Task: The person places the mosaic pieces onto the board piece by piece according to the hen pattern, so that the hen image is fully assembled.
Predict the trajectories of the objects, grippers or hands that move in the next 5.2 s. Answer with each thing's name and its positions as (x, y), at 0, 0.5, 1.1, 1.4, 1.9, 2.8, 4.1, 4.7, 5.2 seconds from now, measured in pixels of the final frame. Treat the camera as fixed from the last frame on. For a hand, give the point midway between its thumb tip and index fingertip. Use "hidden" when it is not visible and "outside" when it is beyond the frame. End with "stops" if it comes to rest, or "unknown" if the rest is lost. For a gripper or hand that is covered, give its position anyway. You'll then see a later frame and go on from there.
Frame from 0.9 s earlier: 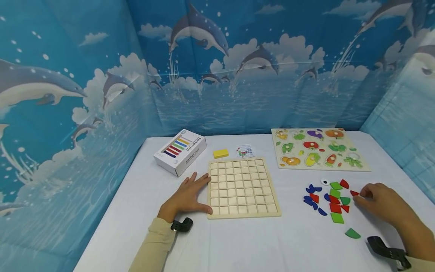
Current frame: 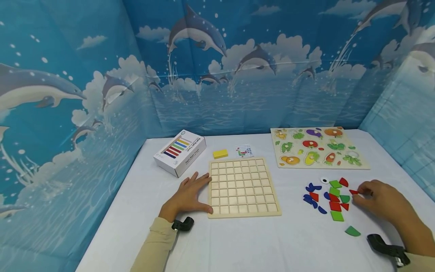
small red triangle piece: (353, 192) (343, 183) (281, 164) (254, 163) (219, 173) (216, 177) stops
right hand: (365, 198) (348, 188) (290, 167) (263, 166) (229, 174) (225, 178) (241, 174) (323, 183) (348, 185)

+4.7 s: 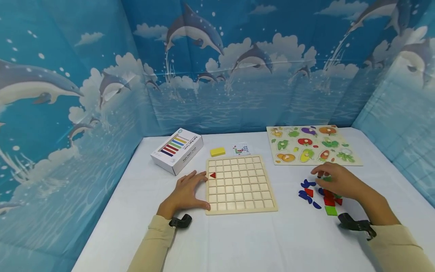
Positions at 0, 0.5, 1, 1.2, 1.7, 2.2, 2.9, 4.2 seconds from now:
red quarter-circle piece: (338, 178) (338, 178) (336, 177) (337, 175) (338, 175) (338, 175) (325, 166) (226, 165)
right hand: (318, 179) (342, 181) (346, 177) (345, 179) (348, 178) (348, 180) (333, 170) (236, 166)

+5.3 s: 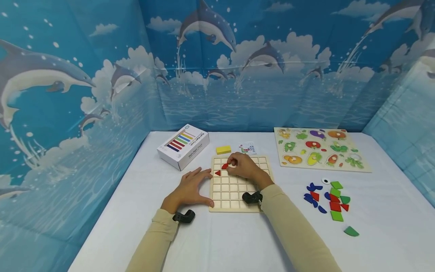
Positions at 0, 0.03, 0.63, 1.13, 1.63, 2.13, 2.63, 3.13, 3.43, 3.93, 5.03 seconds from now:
right hand: (234, 167) (234, 167) (234, 167) (234, 167) (234, 167) (234, 166) (253, 165) (314, 167) (327, 179) stops

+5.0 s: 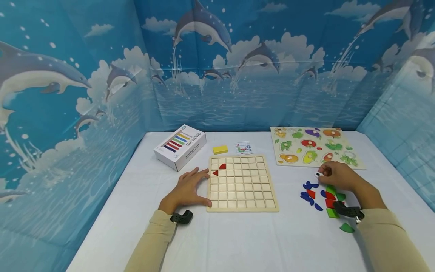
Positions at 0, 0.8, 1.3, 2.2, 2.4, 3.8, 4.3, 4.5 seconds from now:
white eye piece with black dot: (319, 175) (272, 158) (234, 165) (222, 172) stops
right hand: (324, 178) (279, 161) (242, 167) (231, 173) (231, 173) (234, 172) (276, 172) (314, 172)

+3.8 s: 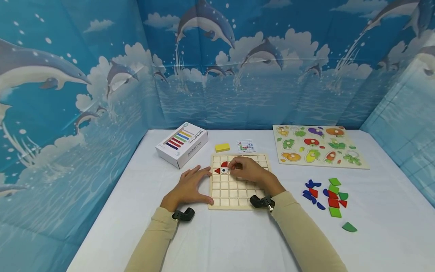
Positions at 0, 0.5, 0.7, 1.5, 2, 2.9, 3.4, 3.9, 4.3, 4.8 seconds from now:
light green square piece: (334, 181) (334, 181) (334, 181) (334, 181) (333, 180) (332, 179) (332, 178) (318, 168) (284, 162) (243, 169)
right hand: (237, 171) (279, 170) (317, 171) (340, 181) (341, 181) (342, 181) (341, 180) (327, 172) (294, 164) (254, 171)

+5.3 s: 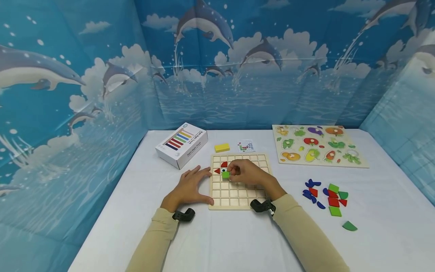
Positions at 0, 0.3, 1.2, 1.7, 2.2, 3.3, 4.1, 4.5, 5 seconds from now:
right hand: (236, 176) (234, 178) (234, 178) (234, 178) (234, 178) (234, 178) (286, 167) (325, 179) (338, 186)

